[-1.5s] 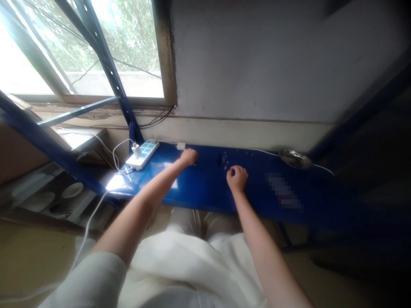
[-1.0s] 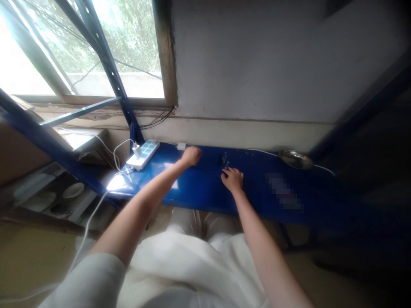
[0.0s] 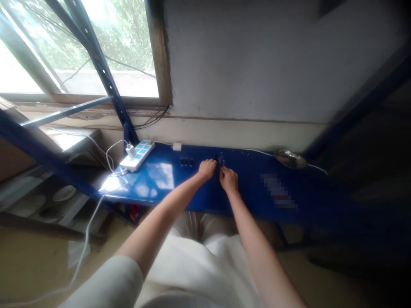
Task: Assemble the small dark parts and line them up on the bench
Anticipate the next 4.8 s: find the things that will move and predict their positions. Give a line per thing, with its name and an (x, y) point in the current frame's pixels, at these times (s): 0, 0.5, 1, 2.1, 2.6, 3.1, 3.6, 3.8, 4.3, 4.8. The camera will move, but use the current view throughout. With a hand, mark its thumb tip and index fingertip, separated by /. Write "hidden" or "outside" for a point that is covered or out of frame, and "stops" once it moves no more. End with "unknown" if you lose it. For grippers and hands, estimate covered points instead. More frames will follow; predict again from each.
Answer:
small silver bolt: hidden (225, 162) (220, 158) (208, 156) (205, 158) (203, 158) (200, 164) (197, 168) stops
small black sleeve: hidden (216, 161) (202, 157) (197, 154) (203, 154) (202, 153) (201, 160) (198, 163) (195, 162) (195, 162)
left hand: (215, 168)/(215, 166) (213, 164)/(215, 166) (203, 155)/(202, 156) (197, 154)/(198, 151) (199, 160)/(203, 151) (193, 166)/(199, 164) (187, 170)/(192, 168) (185, 174)/(190, 171) stops
right hand: (221, 172)/(220, 168) (223, 170)/(221, 168) (224, 163)/(223, 162) (212, 158)/(213, 157) (208, 157)/(208, 153) (204, 159)/(205, 160) (200, 163)/(202, 164) (198, 165)/(199, 165) (195, 167)/(194, 166) (195, 167)/(195, 166)

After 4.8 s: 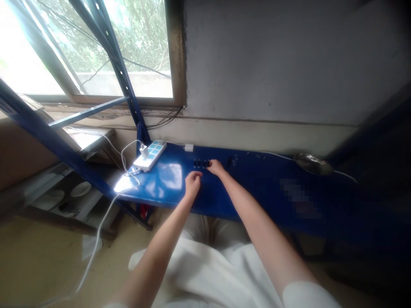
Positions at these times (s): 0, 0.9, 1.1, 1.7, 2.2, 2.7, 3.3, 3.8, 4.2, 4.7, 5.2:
small silver bolt: hidden hidden hidden (234, 165) (239, 165) (246, 167) (245, 166) (240, 168) (238, 169) (237, 170) (235, 171)
left hand: (197, 177)/(202, 175) (197, 177)/(202, 175) (197, 177)/(202, 175) (198, 177)/(203, 175) (201, 177)/(205, 175) (229, 174)/(231, 160) (231, 167)/(231, 164) (232, 165)/(232, 164) (230, 164)/(230, 162) (233, 167)/(235, 165) (233, 172)/(236, 167)
right hand: (207, 169)/(207, 167) (219, 172)/(219, 169) (234, 169)/(233, 170) (232, 166)/(234, 165) (237, 167)/(237, 166) (242, 169)/(243, 169) (241, 170)/(242, 170) (238, 172)/(238, 173) (237, 173)/(236, 174) stops

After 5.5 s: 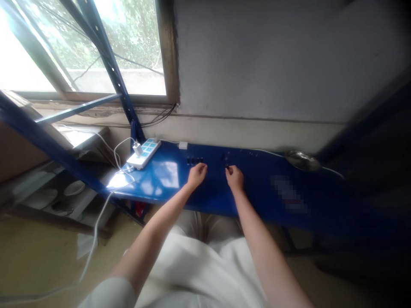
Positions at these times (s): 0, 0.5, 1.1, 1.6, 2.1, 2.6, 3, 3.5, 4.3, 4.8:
small silver bolt: (221, 167) (214, 166) (206, 165) stops
small black sleeve: (227, 169) (210, 164) (206, 161) stops
small dark sleeve with bolt: hidden hidden hidden hidden (224, 158) (224, 160) (220, 158) (214, 168) (209, 168) (208, 166)
left hand: (207, 167)/(208, 167) (199, 169)/(201, 168) (199, 170)/(202, 168) (199, 170)/(202, 169) (199, 170)/(201, 169) (199, 170)/(202, 169) (199, 171)/(203, 169) (206, 174)/(211, 164) (203, 170)/(205, 167) (202, 170)/(203, 166)
right hand: (227, 169)/(227, 169) (210, 167)/(210, 166) (205, 165)/(204, 165) (206, 166)/(205, 166) (214, 164)/(213, 164) (222, 162)/(228, 160) (218, 160)/(219, 159) (215, 168)/(215, 167) stops

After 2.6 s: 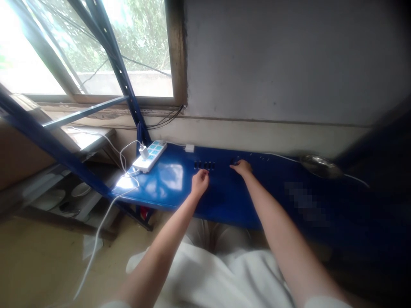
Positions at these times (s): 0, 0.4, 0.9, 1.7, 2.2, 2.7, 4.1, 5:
small dark sleeve with bolt: (233, 164) (228, 162) (223, 173) (217, 174) (217, 171) (218, 172) (221, 174) (219, 166)
left hand: (206, 175)/(209, 174) (207, 176)/(210, 174) (214, 180)/(219, 169) (211, 175)/(213, 172) (210, 175)/(211, 171) (211, 176)/(214, 168) (217, 178)/(217, 175) (207, 171)/(208, 179)
right hand: (230, 166)/(236, 164) (226, 163)/(227, 163) (224, 173)/(223, 172) (221, 174)/(220, 172) (224, 173)/(222, 171) (224, 174)/(222, 171) (222, 174)/(223, 173) (220, 170)/(223, 163)

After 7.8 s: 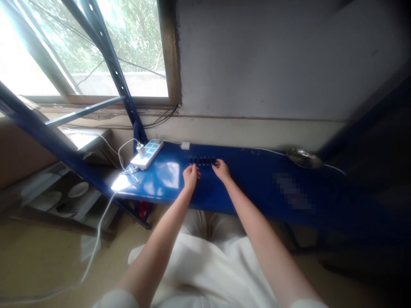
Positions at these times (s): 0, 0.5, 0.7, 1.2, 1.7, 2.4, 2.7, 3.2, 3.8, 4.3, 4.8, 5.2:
small dark sleeve with bolt: (213, 162) (213, 161) (213, 162) (215, 166) (208, 168) stops
left hand: (195, 165)/(198, 170) (195, 164)/(198, 170) (195, 165)/(198, 171) (201, 166)/(202, 171) (205, 168)/(205, 168) (206, 169)/(206, 166) (206, 169)/(206, 168) (205, 168)/(205, 174) (203, 166)/(206, 173) (205, 168)/(206, 171) (203, 166)/(205, 174) (206, 169)/(206, 170)
right hand: (213, 166)/(215, 160) (212, 165)/(212, 162) (213, 165)/(212, 164) (216, 168)/(213, 162) (213, 169)/(208, 163) (213, 167)/(213, 174) stops

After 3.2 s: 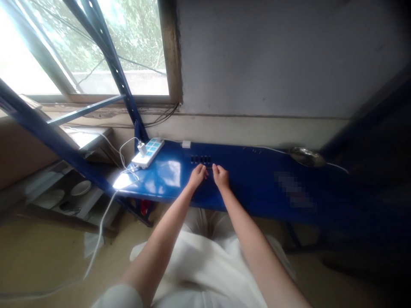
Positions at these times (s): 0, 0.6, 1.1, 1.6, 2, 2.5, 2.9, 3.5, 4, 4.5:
right hand: (214, 165)/(216, 174) (215, 165)/(215, 173) (215, 165)/(215, 173) (215, 164)/(215, 174) (215, 164)/(216, 174) (213, 165)/(215, 175) (216, 164)/(215, 173) (220, 164)/(217, 169) (207, 169)/(206, 170) (206, 171)/(204, 171)

